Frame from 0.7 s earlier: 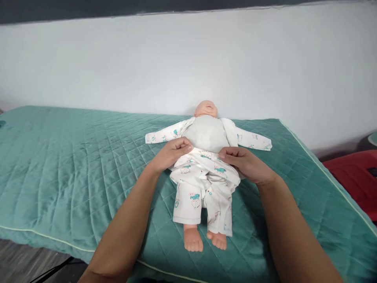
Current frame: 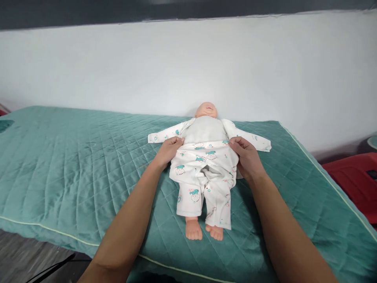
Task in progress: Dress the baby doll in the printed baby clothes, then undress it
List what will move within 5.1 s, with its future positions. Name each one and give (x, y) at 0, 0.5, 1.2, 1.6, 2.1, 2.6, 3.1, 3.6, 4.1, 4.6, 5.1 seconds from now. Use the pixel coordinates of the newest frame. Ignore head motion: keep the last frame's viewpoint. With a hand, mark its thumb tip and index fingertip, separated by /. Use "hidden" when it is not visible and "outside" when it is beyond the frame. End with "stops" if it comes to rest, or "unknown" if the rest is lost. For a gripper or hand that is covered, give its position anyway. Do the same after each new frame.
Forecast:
left hand: (186, 138)/(180, 146) (182, 162)/(185, 160) (184, 151)/(184, 149) (190, 154)/(195, 144) (192, 149)/(194, 142) (189, 152)/(195, 146) (186, 139)/(189, 136) (196, 150)/(193, 151) (195, 130)/(192, 132) (184, 129)/(184, 124) (179, 127)/(176, 130)
right hand: (228, 142)/(231, 144) (225, 146)/(228, 152) (228, 159)/(227, 157) (222, 156)/(221, 151) (223, 153)/(223, 148) (225, 153)/(223, 150) (230, 142)/(230, 144) (219, 155)/(225, 154) (217, 133)/(223, 138) (219, 133)/(222, 137) (226, 135)/(226, 137)

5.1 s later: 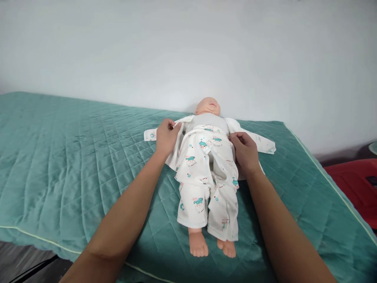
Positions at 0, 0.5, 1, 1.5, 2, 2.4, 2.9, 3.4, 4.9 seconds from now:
left hand: (179, 123)/(176, 126) (163, 125)/(161, 127) (172, 140)/(164, 147) (157, 141)/(155, 139) (185, 127)/(187, 119) (172, 119)/(174, 117) (184, 128)/(190, 120) (185, 132)/(186, 135) (194, 123)/(188, 129)
right hand: (231, 135)/(230, 137) (230, 139)/(231, 138) (231, 141)/(232, 139) (232, 149)/(231, 150) (233, 141)/(227, 127) (230, 142)/(227, 124) (236, 143)/(234, 127) (236, 138)/(230, 130) (224, 127)/(232, 135)

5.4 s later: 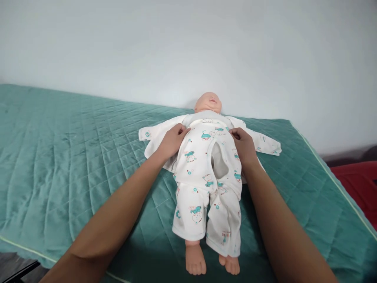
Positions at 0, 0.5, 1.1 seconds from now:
left hand: (190, 128)/(184, 135) (182, 140)/(182, 143) (182, 153)/(188, 142)
right hand: (227, 131)/(228, 136) (230, 138)/(230, 138) unknown

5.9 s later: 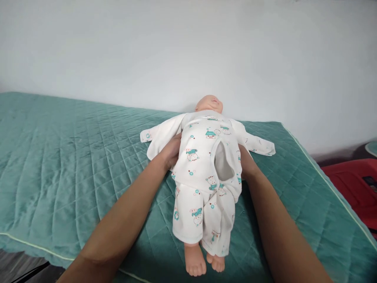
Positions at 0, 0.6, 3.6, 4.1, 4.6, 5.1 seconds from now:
white printed baby pants: (207, 181) (207, 185) (200, 196) (202, 194) (204, 188) (204, 187)
right hand: (218, 151)/(216, 144) (221, 148)/(220, 147) (217, 144)/(215, 145) (219, 143)/(217, 144) (223, 141)/(219, 138) (233, 136)/(231, 137)

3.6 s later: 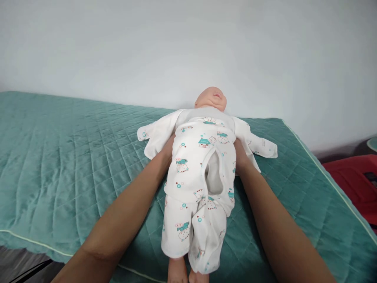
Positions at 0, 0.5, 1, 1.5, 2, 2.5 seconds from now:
white printed baby pants: (200, 193) (201, 191) (203, 185) stops
right hand: (216, 140)/(215, 141) (218, 139)/(216, 141) (222, 137)/(218, 134) (233, 133)/(230, 134) (220, 133)/(222, 131) (220, 134)/(223, 139)

